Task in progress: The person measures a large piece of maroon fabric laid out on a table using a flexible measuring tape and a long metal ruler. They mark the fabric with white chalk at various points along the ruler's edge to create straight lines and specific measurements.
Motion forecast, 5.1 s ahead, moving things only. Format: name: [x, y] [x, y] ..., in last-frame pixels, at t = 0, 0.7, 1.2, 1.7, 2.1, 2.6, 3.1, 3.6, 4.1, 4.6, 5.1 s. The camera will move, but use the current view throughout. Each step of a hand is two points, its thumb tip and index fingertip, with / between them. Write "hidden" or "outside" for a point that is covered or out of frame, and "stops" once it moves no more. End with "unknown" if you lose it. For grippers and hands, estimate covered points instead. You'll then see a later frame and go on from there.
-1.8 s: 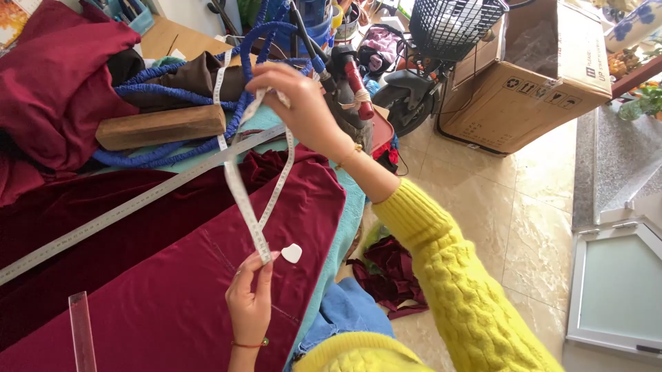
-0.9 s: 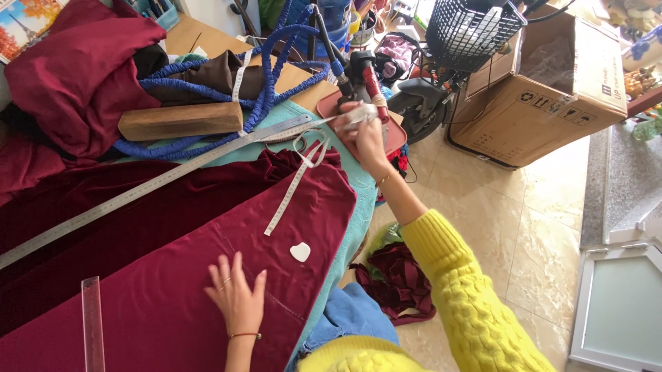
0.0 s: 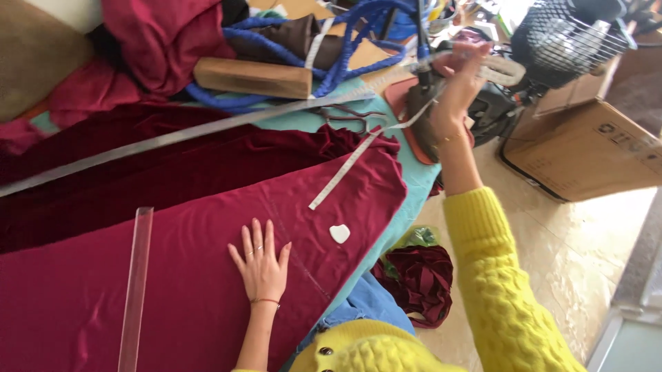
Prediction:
white flexible measuring tape: [398, 126] [353, 160] [369, 143] [368, 139] [375, 135] [374, 137] [362, 148] [361, 160] [362, 149] [351, 153] [357, 154]
right hand: [489, 51]/[453, 47] [325, 120]/[331, 110] [295, 97]/[304, 87] [311, 73]/[310, 75] [306, 67]/[306, 72] [314, 67]/[310, 69] [385, 51]/[380, 54] [540, 44]/[529, 33] [619, 47]/[610, 64] [356, 123]/[354, 120] [348, 111]/[342, 99]

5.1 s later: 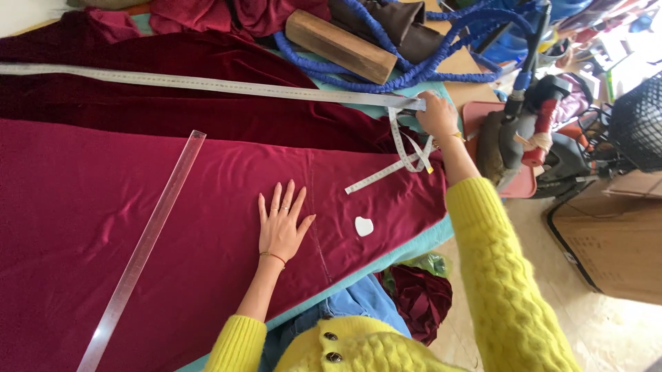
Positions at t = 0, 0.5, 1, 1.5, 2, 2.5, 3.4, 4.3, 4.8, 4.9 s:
white flexible measuring tape: [410, 155] [413, 154] [424, 147] [418, 156] [418, 156] [418, 156] [429, 148] [418, 210] [411, 230] [409, 242]
long metal ruler: [212, 85] [212, 85] [212, 85] [232, 82] [212, 77] [234, 42] [128, 89] stops
left hand: [314, 216]/[306, 189] [313, 217]/[305, 189] [312, 217]/[303, 189] [313, 217]/[305, 190] [313, 216]/[306, 189] [312, 214]/[304, 187] [314, 217]/[307, 189] [285, 264]/[283, 242] [282, 226]/[285, 229] [289, 216]/[290, 218]
right hand: [418, 109]/[417, 96] [387, 117]/[401, 98] [420, 128]/[425, 123] [411, 114]/[410, 102] [384, 113]/[390, 96] [377, 53]/[371, 34] [425, 191]/[413, 183] [305, 262]/[306, 259] [331, 286]/[335, 284] [335, 287]/[337, 286]

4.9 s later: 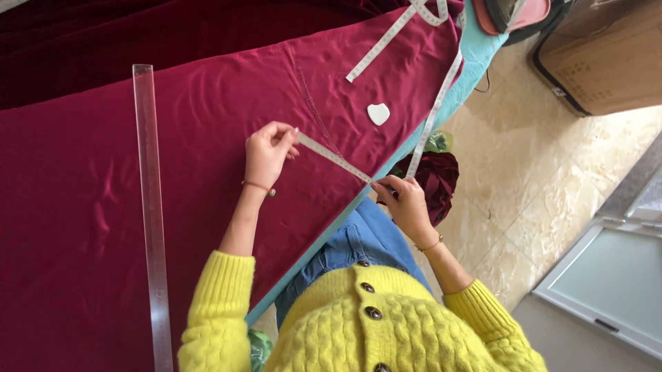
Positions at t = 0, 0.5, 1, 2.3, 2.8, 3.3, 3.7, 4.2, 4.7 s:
white flexible measuring tape: [432, 114] [429, 114] [434, 124] [436, 120] [435, 126] [431, 131] [430, 133] [434, 129] [435, 127]
left hand: [296, 130]/[297, 133] [285, 112]/[280, 102] [289, 108]/[277, 90] [308, 123]/[297, 112] [360, 200]/[368, 179] [357, 201]/[362, 183] [357, 198]/[361, 181] [350, 188]/[357, 177] [354, 196]/[363, 183]
right hand: [372, 186]/[374, 185] [367, 201]/[374, 188] [368, 190]/[372, 191] [371, 189]/[370, 188] [373, 191]/[370, 185] [377, 197]/[375, 194] stops

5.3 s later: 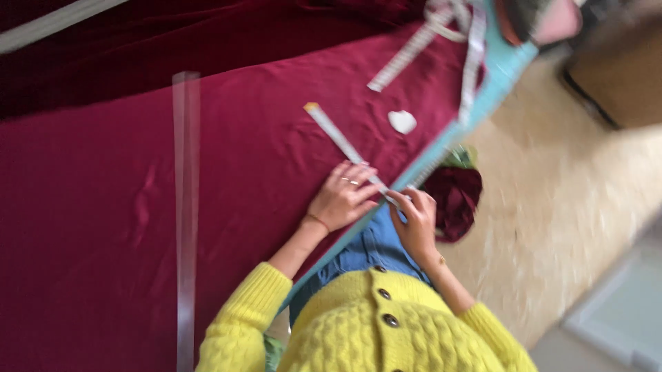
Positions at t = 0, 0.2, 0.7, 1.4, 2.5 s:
white flexible measuring tape: [462, 114] [455, 93] [437, 41] [435, 33] [440, 33]
left hand: [379, 202]/[382, 185] [373, 206]/[374, 190] [380, 195]/[379, 166] stops
right hand: [391, 205]/[388, 193] [392, 204]/[387, 195] [376, 221]/[390, 182] [395, 119]/[406, 101] [399, 129]/[407, 136]

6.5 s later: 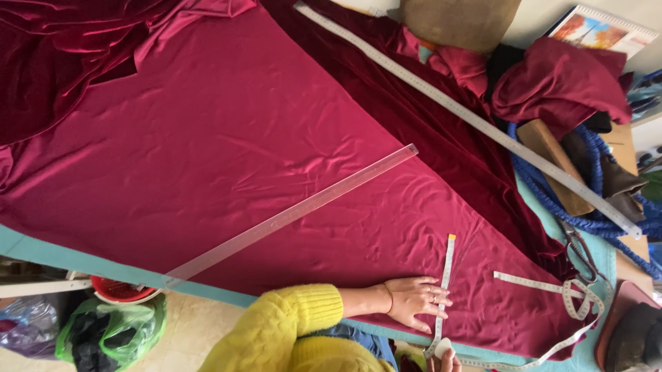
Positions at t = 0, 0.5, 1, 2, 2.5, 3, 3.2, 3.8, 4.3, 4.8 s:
white flexible measuring tape: [575, 320] [581, 311] [577, 316] [569, 353] [569, 360] [569, 368] [488, 362] [449, 280] stops
white tailor's chalk: hidden hidden [446, 349] [472, 330] [485, 314] stops
left hand: [428, 333]/[446, 317] [428, 334]/[447, 318] [431, 335]/[447, 320] [428, 330]/[446, 320] [440, 324]/[442, 318] [449, 320]/[444, 316] [451, 321]/[448, 320] [448, 331]/[443, 328] [449, 331]/[443, 327] [450, 325]/[444, 322]

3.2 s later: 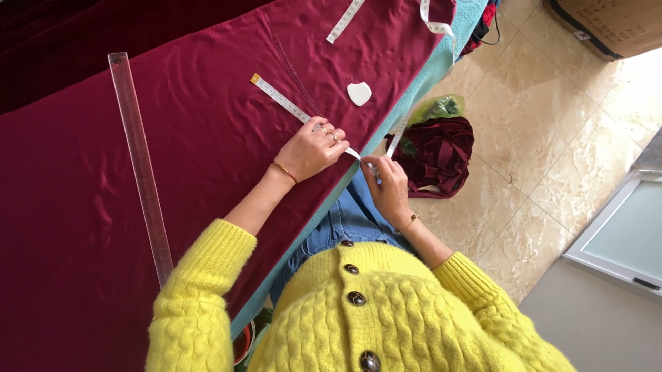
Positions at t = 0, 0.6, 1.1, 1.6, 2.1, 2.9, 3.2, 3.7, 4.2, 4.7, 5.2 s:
white flexible measuring tape: [401, 126] [306, 118] [306, 117] [303, 114] [334, 135] [333, 133] stops
left hand: [345, 142]/[344, 143] [354, 149]/[351, 151] [356, 146]/[351, 149] [351, 142]/[347, 145] [298, 102]/[304, 102] [297, 94]/[279, 73] [299, 87]/[279, 63] [301, 87]/[279, 58] [326, 115]/[278, 54] stops

